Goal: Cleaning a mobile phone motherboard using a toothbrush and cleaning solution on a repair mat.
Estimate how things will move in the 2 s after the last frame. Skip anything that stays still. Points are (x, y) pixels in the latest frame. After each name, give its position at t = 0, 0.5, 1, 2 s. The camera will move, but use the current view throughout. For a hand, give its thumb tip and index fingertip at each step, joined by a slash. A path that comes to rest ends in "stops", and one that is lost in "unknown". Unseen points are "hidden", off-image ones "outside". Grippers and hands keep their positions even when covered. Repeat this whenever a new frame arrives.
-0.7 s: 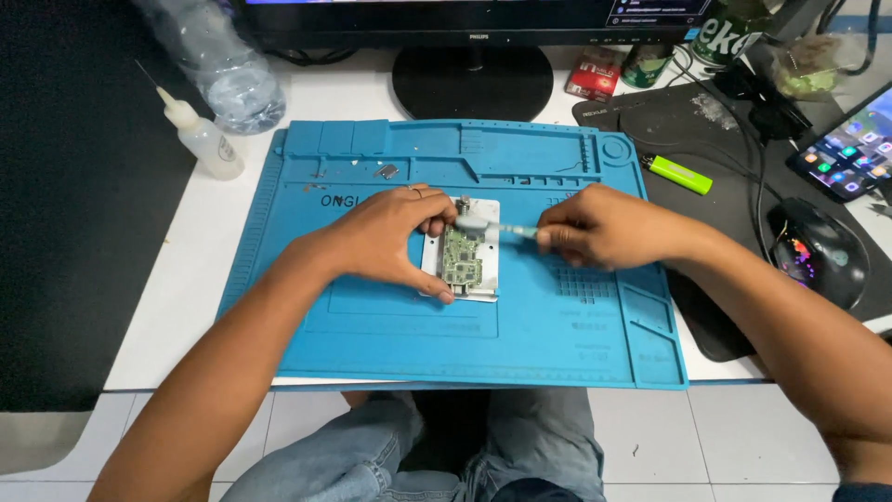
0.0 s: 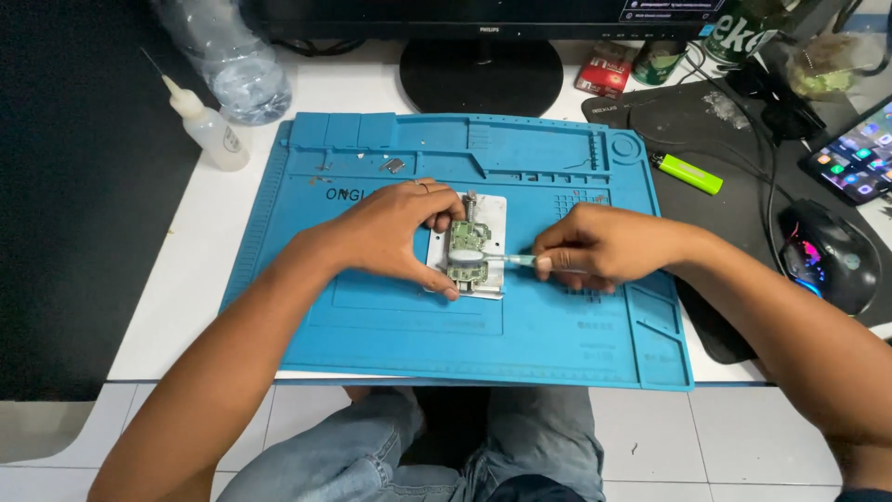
white and teal toothbrush: (507, 258) (516, 244) (504, 240) (510, 232)
right hand: (539, 265)/(551, 290) (545, 247)/(564, 270) (529, 237)/(546, 253) (530, 242)/(552, 240)

